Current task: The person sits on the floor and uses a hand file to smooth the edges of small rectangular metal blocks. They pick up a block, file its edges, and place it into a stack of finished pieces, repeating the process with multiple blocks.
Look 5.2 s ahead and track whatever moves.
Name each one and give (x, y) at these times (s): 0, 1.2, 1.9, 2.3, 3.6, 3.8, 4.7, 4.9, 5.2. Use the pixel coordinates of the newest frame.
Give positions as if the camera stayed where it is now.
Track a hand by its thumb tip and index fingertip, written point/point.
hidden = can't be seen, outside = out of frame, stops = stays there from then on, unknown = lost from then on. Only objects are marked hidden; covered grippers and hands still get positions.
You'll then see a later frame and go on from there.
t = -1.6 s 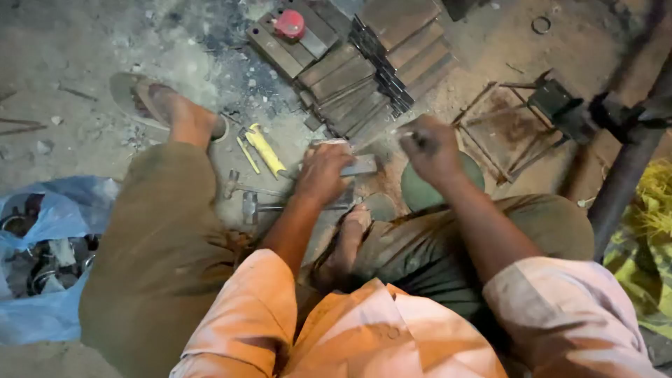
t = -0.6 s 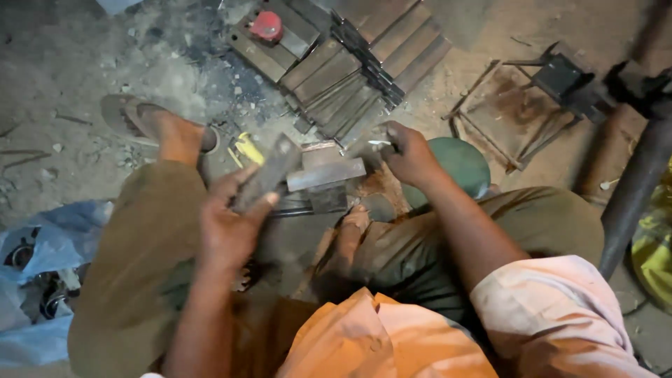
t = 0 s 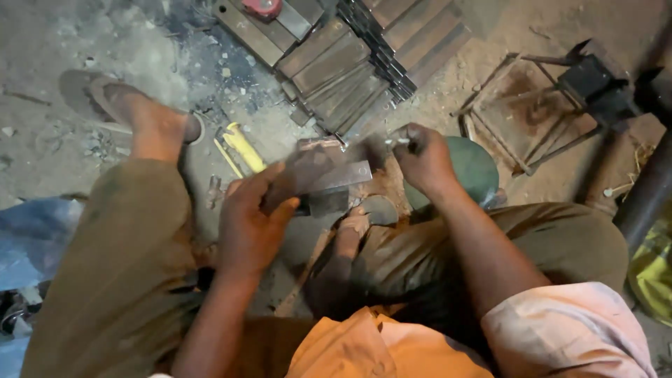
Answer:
flat steel template plate with hole: (299, 176) (340, 176) (346, 176) (342, 176) (328, 165) (329, 165) (348, 170) (360, 163) (360, 162)
small white marking stick: (397, 142) hidden hidden hidden (387, 167) (386, 167) (395, 153) (389, 157) (384, 159)
left hand: (295, 205)/(279, 167) (329, 194)/(331, 162) (330, 196)/(333, 159) (317, 199)/(321, 162) (284, 191)/(272, 155) (284, 193)/(271, 155) (344, 187)/(339, 145) (359, 181)/(361, 135) (357, 177)/(358, 134)
right hand: (397, 147)/(395, 142) (375, 179)/(364, 154) (372, 182)/(363, 161) (371, 182)/(362, 157) (378, 183)/(378, 173) (379, 184)/(376, 179) (395, 162)/(390, 156) (397, 163)/(396, 156) (388, 163)/(387, 155)

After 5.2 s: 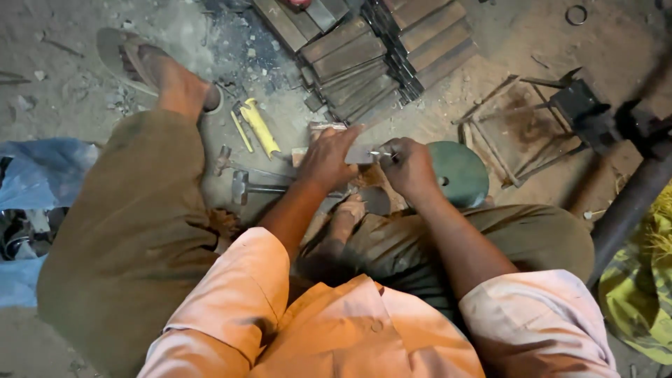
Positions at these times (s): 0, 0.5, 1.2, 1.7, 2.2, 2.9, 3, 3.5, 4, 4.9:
flat steel template plate with hole: (357, 154) (353, 155) (353, 154) (352, 153) (259, 65) (246, 187) (244, 194) (254, 219) (261, 219) (256, 190)
small white marking stick: (380, 153) (370, 155) (405, 131) (432, 112) (369, 110) (318, 83) (315, 58) (348, 8) (357, 37) (373, 84)
rectangular blue-grey steel plate: hidden hidden hidden hidden (322, 152) (308, 105) (306, 81) (326, 56) stops
left hand: (353, 168)/(359, 128) (353, 166)/(359, 126) (345, 157)/(360, 126) (345, 169)/(351, 126) (267, 103)/(226, 44) (248, 218)/(225, 179) (246, 221)/(220, 182) (249, 241)/(227, 203) (254, 241)/(233, 208) (256, 220)/(234, 182)
right hand: (383, 157)/(383, 150) (370, 158)/(373, 155) (367, 156)/(371, 154) (428, 114)/(431, 112) (358, 148)/(358, 132) (330, 118)/(321, 97) (330, 83)/(315, 62) (368, 26)/(377, 21) (392, 25)/(402, 31) (368, 81)/(374, 83)

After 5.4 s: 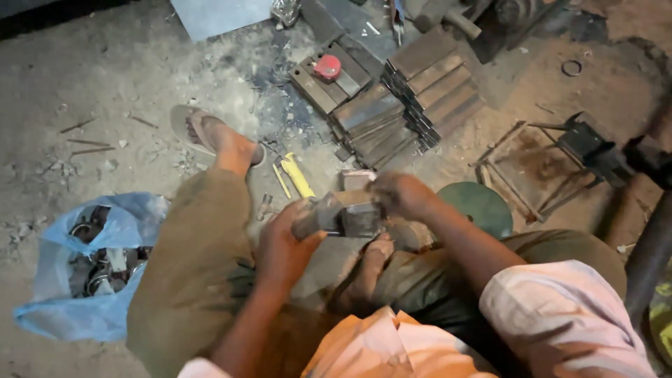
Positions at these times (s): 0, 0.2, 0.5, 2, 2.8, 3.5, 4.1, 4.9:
flat steel template plate with hole: (316, 218) (355, 198) (373, 193) (357, 189) (364, 190) stops
small white marking stick: (419, 158) (427, 172) (411, 166) hidden (391, 166) (389, 166) (391, 167) (411, 186)
rectangular rusty steel plate: (352, 198) (376, 199) hidden (359, 194) hidden hidden hidden (364, 194)
left hand: (325, 235)/(308, 202) (347, 221)/(343, 185) (363, 205)/(368, 175) (319, 201)/(310, 179) (333, 197)/(336, 184) (336, 203)/(335, 182) (336, 203)/(336, 180) (320, 203)/(311, 176)
right hand: (378, 198)/(372, 189) (418, 181)/(422, 166) (402, 194)/(405, 172) (393, 198)/(395, 193) (391, 198)/(388, 176) (391, 200)/(387, 175) (393, 200)/(390, 176) (397, 199)/(399, 192)

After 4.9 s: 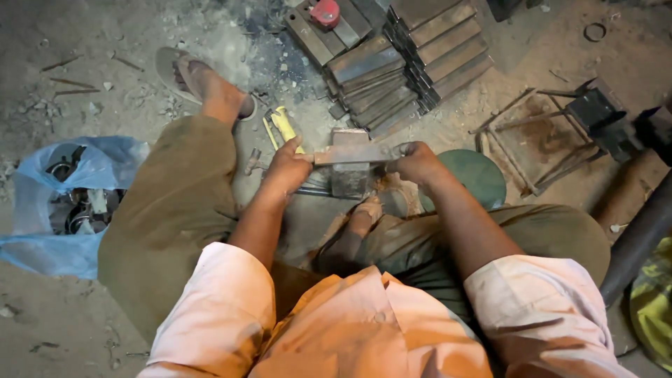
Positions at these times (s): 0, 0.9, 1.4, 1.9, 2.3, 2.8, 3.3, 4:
flat steel template plate with hole: (353, 154) (353, 157) (368, 159) stops
small white marking stick: (403, 154) (391, 143) (384, 137) (383, 136) (383, 136) (390, 135) (392, 148) (386, 153)
left hand: (307, 166)/(300, 138) (331, 167)/(319, 136) (351, 168)/(363, 135) (355, 169)/(363, 133) (355, 166)/(364, 133) (357, 166)/(366, 140) (368, 166)/(370, 140) (367, 164)/(372, 144)
right hand: (388, 167)/(391, 160) (409, 144)/(420, 152) (382, 170)/(383, 147) (384, 170)/(383, 146) (384, 170)/(382, 146) (393, 165)/(393, 147) (400, 155)/(399, 147) (389, 155)/(391, 153)

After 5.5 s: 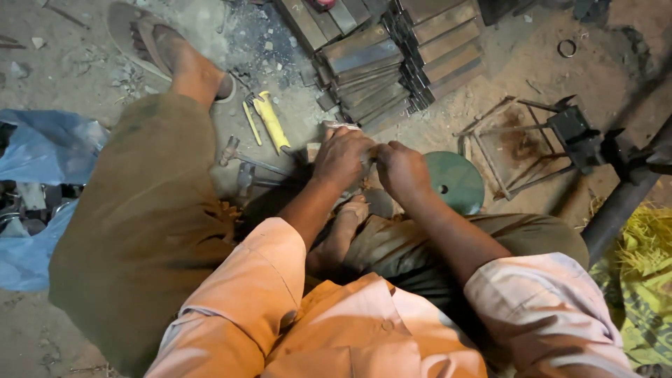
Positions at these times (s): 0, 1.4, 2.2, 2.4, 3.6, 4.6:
flat steel template plate with hole: hidden hidden (373, 159) (371, 140) (249, 182) (252, 195)
small white marking stick: hidden hidden (445, 138) (438, 133) (356, 124) hidden
rectangular rusty steel plate: hidden hidden hidden (371, 162) (344, 142) (374, 105)
left hand: (364, 158)/(372, 143) (370, 160)/(375, 147) (359, 167)/(371, 145) (363, 156)/(365, 130) (244, 211)/(231, 179) (245, 227)/(232, 195)
right hand: (379, 161)/(376, 153) (382, 158)/(378, 154) (445, 139)/(443, 134) (441, 142)/(439, 132) (364, 152)/(357, 131) (442, 54)/(457, 61)

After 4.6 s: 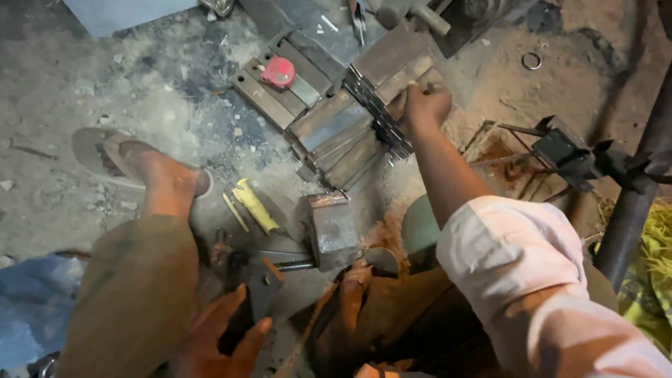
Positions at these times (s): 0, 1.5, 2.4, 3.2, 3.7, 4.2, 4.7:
flat steel template plate with hole: (261, 289) (273, 302) (353, 217) (332, 215) (333, 212) (335, 218) (336, 218)
rectangular rusty steel plate: (412, 94) (328, 204) (353, 223) (333, 221) (334, 218) (335, 224) (337, 223)
left hand: (262, 326)/(241, 295) (284, 325)/(263, 295) (340, 238)/(341, 214) (289, 235)/(269, 205) (293, 235)/(277, 203) (300, 230)/(299, 216) (303, 238)/(302, 215)
right hand: (412, 82)/(429, 84) (352, 217)/(353, 194) (381, 216)/(380, 185) (374, 213)/(379, 200) (374, 219)/(376, 205) (372, 218)/(365, 194) (374, 219)/(367, 194)

